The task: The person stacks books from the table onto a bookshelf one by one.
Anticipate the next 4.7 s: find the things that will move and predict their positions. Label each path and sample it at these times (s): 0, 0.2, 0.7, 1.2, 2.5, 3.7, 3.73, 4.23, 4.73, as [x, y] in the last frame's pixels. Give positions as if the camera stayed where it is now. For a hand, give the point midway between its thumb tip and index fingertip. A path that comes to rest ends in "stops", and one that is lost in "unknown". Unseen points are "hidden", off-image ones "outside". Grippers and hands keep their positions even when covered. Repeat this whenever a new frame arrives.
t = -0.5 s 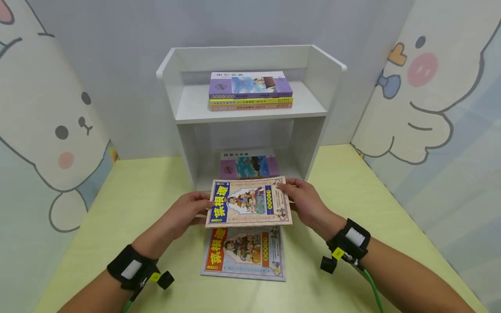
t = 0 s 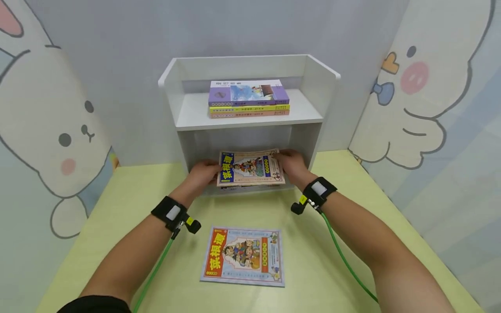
light blue book with red title panel: [243, 256] [243, 256] [243, 256] [243, 256] [243, 256] [249, 245] [249, 242] [250, 176] [248, 161]
left hand: [226, 166] [227, 163] [227, 164] [227, 169] [194, 225] [217, 239] [217, 237] [221, 175] [224, 160]
right hand: [280, 152] [277, 150] [275, 156] [272, 158] [305, 211] [286, 231] [286, 229] [283, 167] [278, 153]

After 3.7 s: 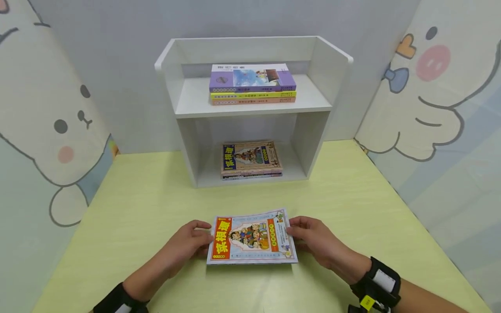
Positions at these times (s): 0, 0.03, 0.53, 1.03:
light blue book with red title panel: [251, 237] [251, 235] [253, 167] [251, 152]
left hand: [219, 231] [218, 229] [222, 166] [226, 150]
right hand: [289, 224] [289, 222] [287, 159] [282, 144]

